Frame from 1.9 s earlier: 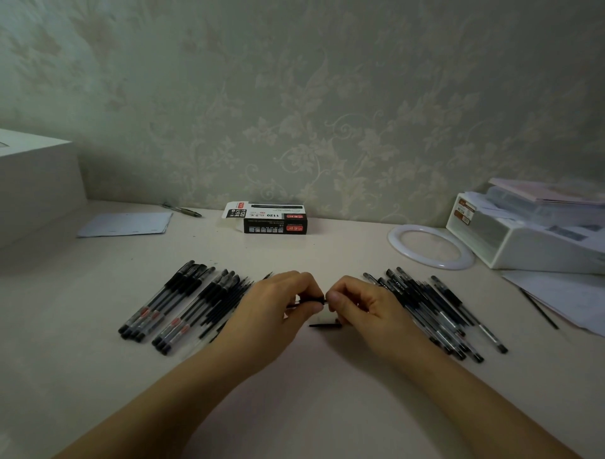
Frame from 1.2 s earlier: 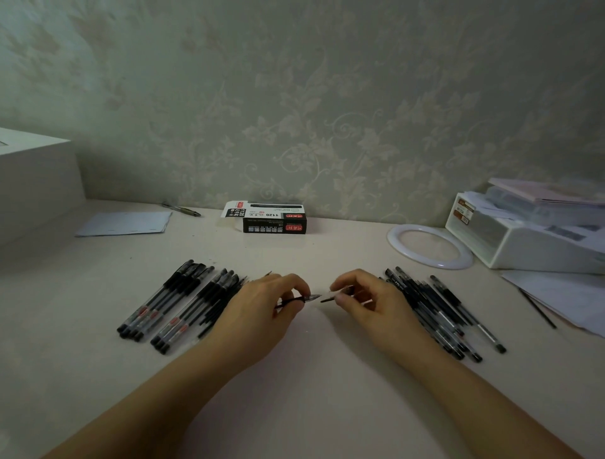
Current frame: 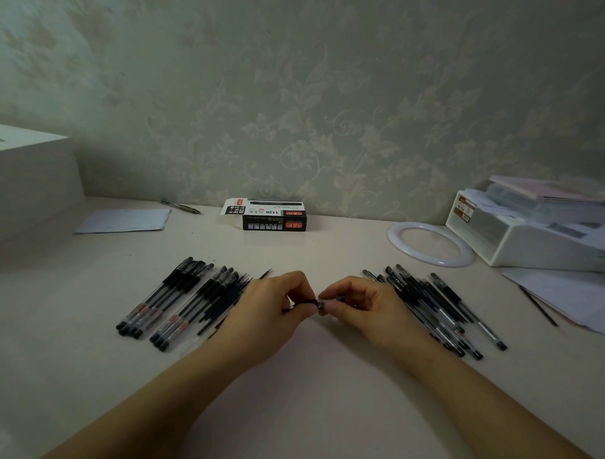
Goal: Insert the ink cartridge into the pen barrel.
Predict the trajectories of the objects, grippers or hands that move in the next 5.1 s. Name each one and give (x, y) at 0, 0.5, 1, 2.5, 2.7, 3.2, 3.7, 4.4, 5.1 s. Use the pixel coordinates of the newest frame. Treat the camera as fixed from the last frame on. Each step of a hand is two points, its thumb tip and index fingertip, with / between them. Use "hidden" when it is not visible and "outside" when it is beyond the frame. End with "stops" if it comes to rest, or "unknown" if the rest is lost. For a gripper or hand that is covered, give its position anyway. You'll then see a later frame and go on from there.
clear pen with black grip: (302, 304) (301, 300) (209, 273) hidden hidden hidden hidden hidden hidden
pen cap with black clip: (333, 302) (328, 295) (219, 268) hidden hidden hidden hidden hidden hidden
clear pen with black grip: hidden hidden hidden (304, 303) (303, 301) (293, 287) (301, 298) (306, 303) (299, 300)
silver cone pen tip: hidden hidden hidden hidden hidden (307, 280) (321, 293) (323, 302) (324, 296)
left hand: (316, 304)/(315, 306) (314, 295)/(311, 296) (207, 269)/(202, 268) (319, 300)/(316, 304) (324, 296)/(307, 310) (306, 285)/(296, 288) (319, 299)/(314, 296) (318, 296)/(320, 313) (318, 297)/(316, 307)
right hand: (323, 306)/(320, 299) (320, 301)/(317, 286) (351, 288)/(347, 286) (321, 293)/(324, 296) (323, 291)/(325, 300) (345, 294)/(348, 294) (328, 287)/(327, 296) (324, 298)/(326, 298) (319, 297)/(320, 288)

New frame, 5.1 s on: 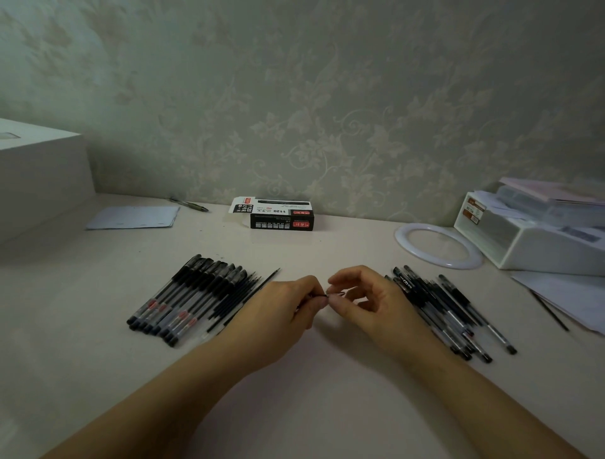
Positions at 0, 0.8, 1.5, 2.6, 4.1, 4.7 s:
clear pen with black grip: (307, 299) (307, 299) (307, 287) (314, 290) (259, 285) (321, 274)
silver cone pen tip: (333, 295) (335, 295) (341, 309) (341, 312) (341, 312) hidden
thin ink cartridge: hidden hidden (331, 279) (356, 272) hidden hidden
thin ink cartridge: hidden hidden hidden (272, 275) (269, 275) (337, 274)
left hand: (326, 296)/(324, 306) (327, 293)/(329, 298) (310, 282)/(323, 281) (322, 290)/(342, 278) (261, 279)/(250, 286) (335, 279)/(331, 282)
right hand: (328, 296)/(329, 287) (336, 294)/(336, 292) (343, 305)/(338, 304) (358, 269)/(345, 273) (370, 278)/(366, 275) (314, 311)/(309, 309)

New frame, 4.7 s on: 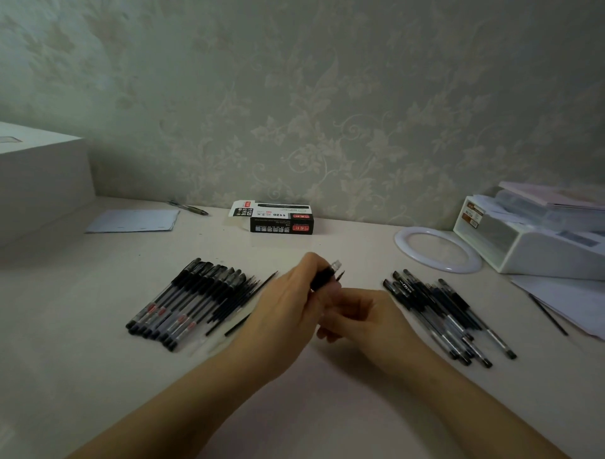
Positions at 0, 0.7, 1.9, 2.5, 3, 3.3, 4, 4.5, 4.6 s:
clear pen with black grip: (321, 278) (310, 283) (304, 292) (303, 300) (307, 305) (308, 304) (312, 304) stops
silver cone pen tip: hidden hidden hidden (340, 293) (333, 296) (331, 297) (331, 304) stops
thin ink cartridge: (337, 279) (347, 285) (322, 280) (322, 290) hidden hidden hidden hidden hidden
left hand: (335, 283)/(331, 286) (329, 281)/(330, 276) (319, 285)/(324, 274) (318, 295)/(328, 289) (327, 302)/(335, 298) (331, 303)/(330, 303) (326, 303)/(329, 303) (332, 308)/(333, 305) (331, 307)/(332, 305)
right hand: (314, 315)/(309, 313) (342, 283)/(338, 285) (324, 314)/(327, 286) (344, 297)/(338, 294) (337, 298)/(331, 294) (335, 300)/(330, 295) (331, 304)/(331, 311) (335, 295)/(339, 321) (336, 292)/(338, 319)

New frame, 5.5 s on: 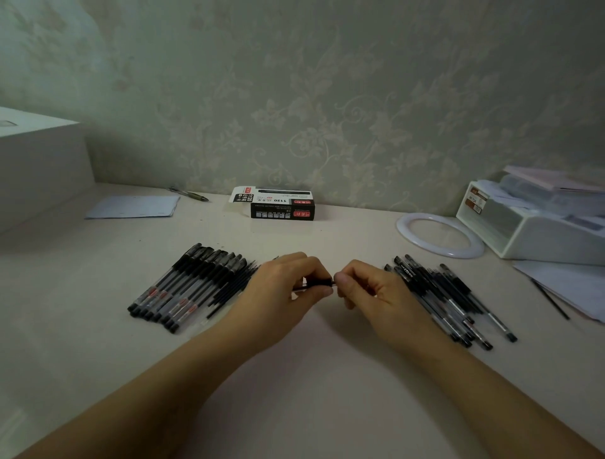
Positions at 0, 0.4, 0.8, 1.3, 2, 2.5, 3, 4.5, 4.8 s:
clear pen with black grip: (318, 282) (303, 277) (306, 293) (312, 298) (315, 294) (306, 278) (231, 261) (251, 275) (251, 275)
pen cap with black clip: hidden (350, 294) (339, 285) (332, 298) (335, 297) (328, 276) (244, 257) (259, 265) (259, 265)
silver cone pen tip: (336, 282) (320, 268) (326, 290) hidden hidden hidden hidden hidden hidden
clear pen with black grip: hidden hidden hidden hidden hidden hidden (401, 280) (323, 281) (317, 286)
pen cap with black clip: hidden hidden hidden hidden hidden hidden (390, 271) (349, 274) (346, 278)
left hand: (330, 286)/(330, 285) (312, 274)/(322, 265) (321, 291)/(334, 283) (327, 302)/(321, 299) (329, 298)/(324, 297) (317, 277)/(312, 275) (230, 254)/(227, 252) (326, 284)/(328, 284) (330, 288)/(325, 301)
right hand: (337, 274)/(339, 297) (338, 295)/(349, 294) (334, 290)/(333, 288) (329, 301)/(323, 301) (330, 293)/(326, 301) (335, 281)/(328, 278) (386, 273)/(398, 269) (331, 275)/(330, 279) (329, 277)/(326, 290)

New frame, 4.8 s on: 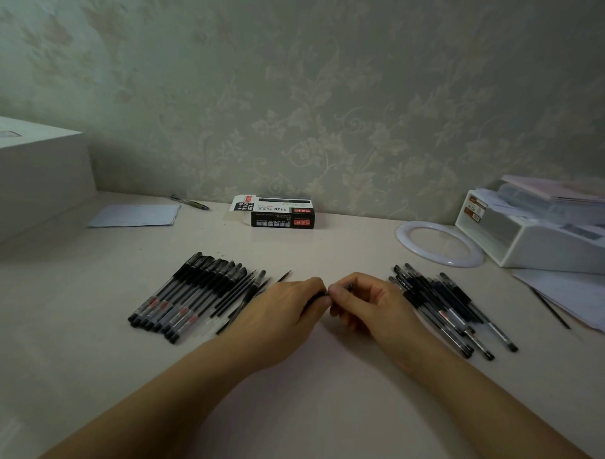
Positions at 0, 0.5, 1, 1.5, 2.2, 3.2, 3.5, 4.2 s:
clear pen with black grip: (318, 296) (303, 282) (306, 299) (296, 286) (319, 296) (322, 294) stops
pen cap with black clip: (346, 288) (354, 273) (346, 291) hidden hidden hidden hidden (353, 290)
silver cone pen tip: hidden (320, 273) (325, 295) (315, 286) (336, 298) (336, 294) (338, 289) (345, 306)
left hand: (330, 298)/(325, 311) (327, 279)/(305, 287) (318, 295)/(308, 294) (307, 286)/(303, 280) (337, 305)/(324, 297) (329, 295)/(322, 300) (324, 288)/(335, 284) (319, 286)/(341, 279)
right hand: (329, 287)/(326, 300) (357, 268)/(353, 274) (350, 291)/(349, 291) (338, 285)/(338, 280) (336, 290)/(327, 301) (335, 291)/(334, 292) (338, 292)/(336, 285) (343, 309)/(338, 308)

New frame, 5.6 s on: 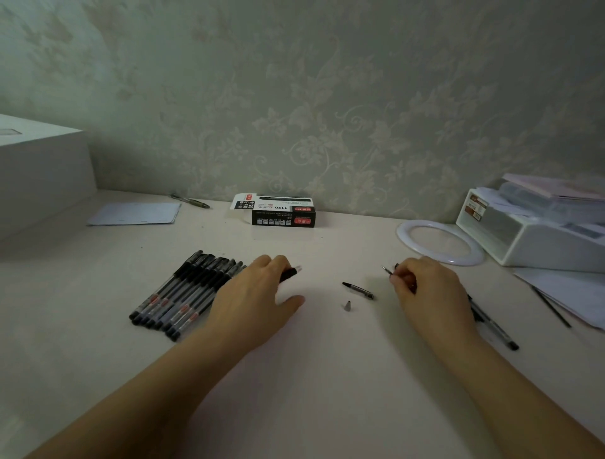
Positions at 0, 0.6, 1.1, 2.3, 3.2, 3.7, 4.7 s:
clear pen with black grip: (287, 274) (273, 278) (275, 283) (314, 276) (315, 280) (317, 283) (320, 281)
thin ink cartridge: hidden (283, 286) (289, 285) (342, 275) (380, 261) (378, 260) (340, 270)
left hand: (308, 289)/(293, 266) (289, 285)/(273, 269) (277, 281)/(265, 280) (330, 281)/(317, 286) (327, 277)/(336, 271) (330, 281)/(341, 272) (327, 277)/(334, 261)
right hand: (396, 275)/(397, 280) (396, 280)/(399, 272) (383, 280)/(386, 269) (355, 263)/(350, 270) (378, 252)/(365, 261) (372, 253)/(360, 264) (325, 310)/(337, 290)

